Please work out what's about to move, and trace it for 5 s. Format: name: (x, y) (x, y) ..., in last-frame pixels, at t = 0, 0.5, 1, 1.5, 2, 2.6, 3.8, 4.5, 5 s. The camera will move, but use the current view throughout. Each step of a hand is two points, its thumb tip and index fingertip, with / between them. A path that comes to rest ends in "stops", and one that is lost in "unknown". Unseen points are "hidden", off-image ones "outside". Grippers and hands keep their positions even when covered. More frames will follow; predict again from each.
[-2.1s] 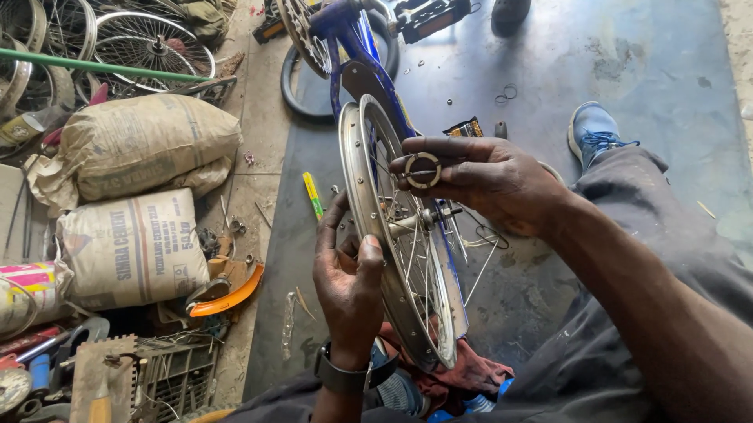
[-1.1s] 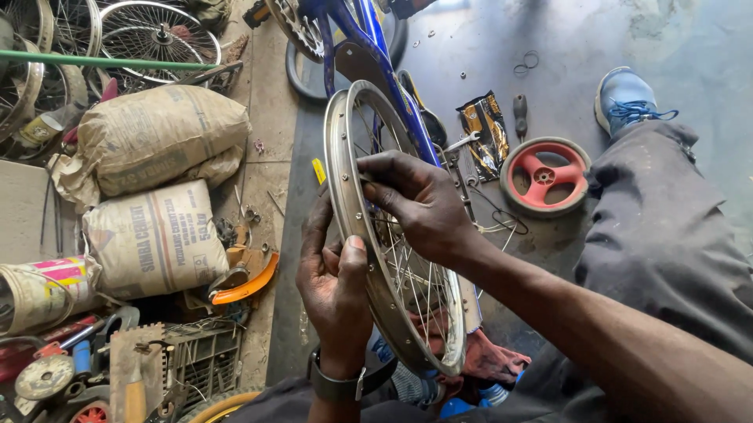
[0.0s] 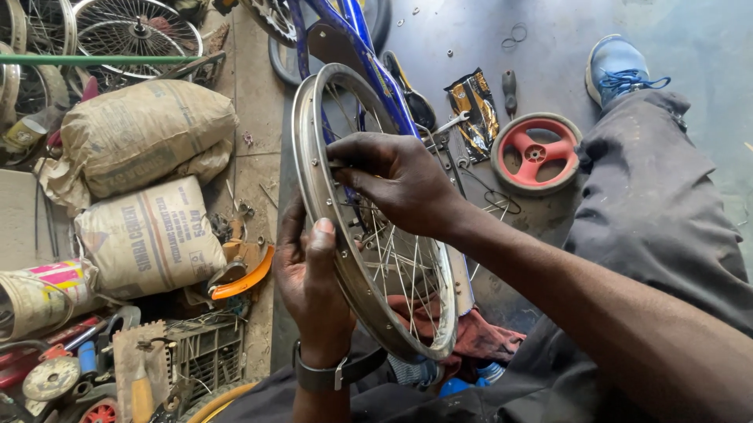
silver spoked bicycle wheel without tire: (374, 216) (365, 223) (349, 238) (341, 244) (324, 263) (322, 270) (323, 268) (321, 281) (327, 276)
left hand: (324, 227)/(308, 190) (323, 236)/(302, 193) (319, 246)/(287, 198) (313, 246)/(284, 196) (302, 259)/(280, 210) (303, 269)/(271, 204) (308, 267)/(301, 194) (305, 278)/(287, 206) (318, 284)/(275, 212)
right hand: (336, 177)/(319, 160) (341, 181)/(318, 175) (307, 190)/(300, 150) (315, 201)/(316, 195) (315, 193)/(321, 176) (303, 207)/(297, 179) (315, 224)/(289, 175) (327, 228)/(335, 222) (298, 229)/(312, 212)

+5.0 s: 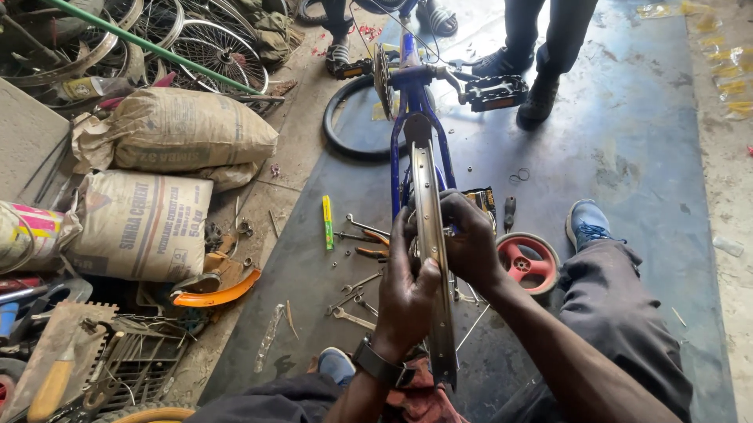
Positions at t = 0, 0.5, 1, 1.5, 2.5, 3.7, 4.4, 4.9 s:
silver spoked bicycle wheel without tire: (433, 262) (429, 263) (426, 268) (425, 265) (425, 267) (449, 248) stops
left hand: (429, 264)/(406, 208) (425, 256)/(409, 211) (425, 262)/(410, 209) (424, 255)/(406, 214) (422, 269)/(399, 212) (425, 250)/(406, 213) (434, 247)/(426, 210) (429, 245)/(417, 209)
right hand: (409, 228)/(428, 218) (421, 232)/(430, 222) (415, 230)/(419, 205) (422, 233)/(427, 220) (419, 236)/(423, 226) (447, 190)/(442, 177) (453, 210)/(435, 182) (441, 209)/(439, 181)

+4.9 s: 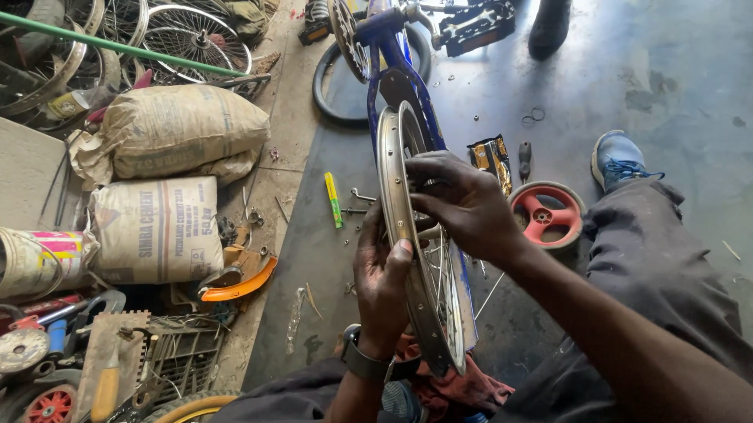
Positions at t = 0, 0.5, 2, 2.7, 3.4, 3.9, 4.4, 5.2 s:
silver spoked bicycle wheel without tire: (419, 241) (412, 246) (399, 251) (397, 257) (399, 256) (395, 260) stops
left hand: (396, 246)/(384, 201) (408, 249)/(394, 193) (397, 259)/(389, 197) (391, 268)/(372, 209) (394, 261)/(379, 205) (392, 270)/(400, 215) (398, 273)/(393, 207) (392, 274)/(376, 204)
right hand: (407, 200)/(400, 166) (414, 202)/(408, 182) (399, 213)/(398, 182) (399, 199)/(407, 168) (402, 215)/(408, 201) (413, 219)/(408, 181) (406, 229)/(410, 208) (394, 221)/(398, 186)

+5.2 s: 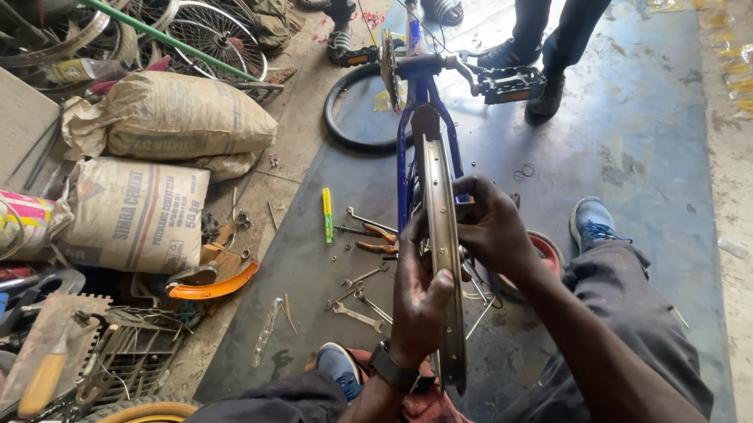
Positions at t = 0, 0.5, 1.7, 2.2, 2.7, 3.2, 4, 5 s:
silver spoked bicycle wheel without tire: (444, 260) (441, 262) (446, 263) (445, 264) (444, 264) (445, 267) (446, 279) (449, 314)
left hand: (447, 270)/(429, 210) (441, 274)/(445, 216) (443, 270)/(441, 213) (442, 266)/(437, 224) (449, 278)/(453, 227) (443, 285)/(425, 231) (444, 299)/(436, 241) (446, 314)/(441, 256)
right hand: (434, 230)/(443, 199) (454, 235)/(462, 229) (455, 227)/(444, 197) (453, 238)/(464, 226) (441, 237)/(454, 195) (435, 231)/(458, 241) (460, 257)/(433, 227) (453, 285)/(454, 285)

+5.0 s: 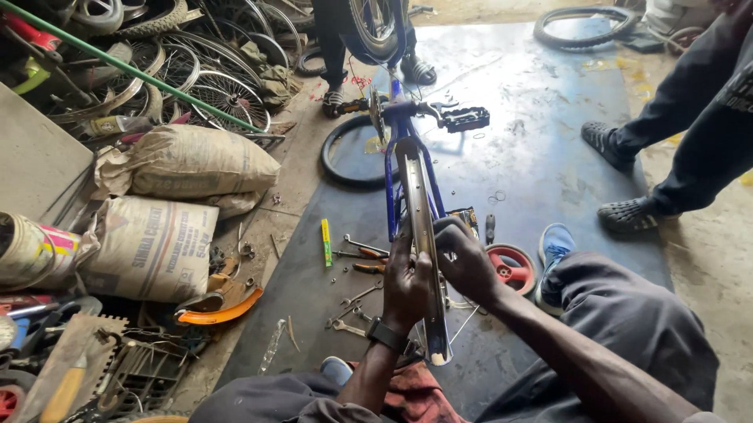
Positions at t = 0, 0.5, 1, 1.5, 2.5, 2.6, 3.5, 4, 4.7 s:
silver spoked bicycle wheel without tire: (425, 257) (426, 241) (429, 222) stops
left hand: (423, 255)/(417, 219) (423, 246)/(414, 205) (423, 238)/(417, 201) (422, 235)/(415, 201) (421, 234)/(411, 204) (424, 236)/(411, 205) (428, 242)/(412, 201) (427, 234)/(431, 207) (424, 239)/(408, 195)
right hand: (429, 247)/(429, 245) (434, 222)/(436, 212) (423, 209)/(421, 204) (428, 215)/(422, 209) (414, 205)/(411, 191) (410, 206)/(404, 196) (411, 214)/(424, 189) (422, 207)/(413, 187) (416, 214)/(422, 187)

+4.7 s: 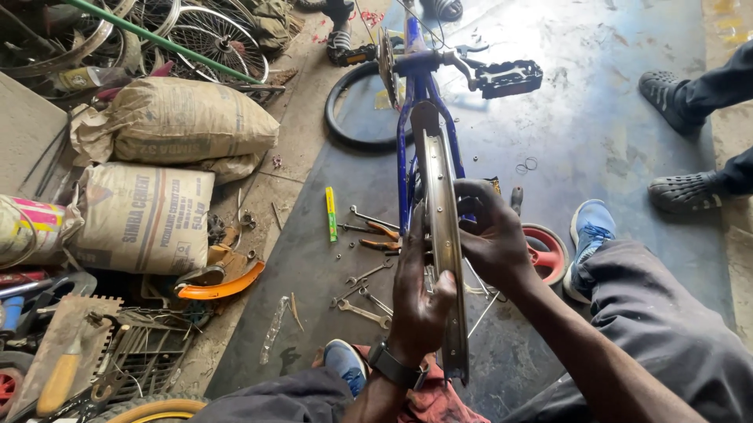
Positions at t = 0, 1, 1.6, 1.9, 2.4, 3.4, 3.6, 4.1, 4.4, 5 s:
left hand: (444, 277)/(423, 208) (445, 272)/(436, 210) (445, 273)/(426, 215) (441, 272)/(423, 212) (443, 281)/(423, 222) (442, 279)/(432, 214) (443, 270)/(433, 209) (442, 272)/(431, 209) (439, 274)/(422, 218) (444, 277)/(430, 224)
right hand: (433, 229)/(443, 192) (448, 227)/(448, 216) (438, 227)/(449, 212) (431, 224)/(434, 195) (438, 224)/(441, 218) (432, 227)/(424, 208) (441, 230)/(429, 204) (445, 230)/(446, 232) (428, 227)/(433, 203) (421, 238)/(421, 201)

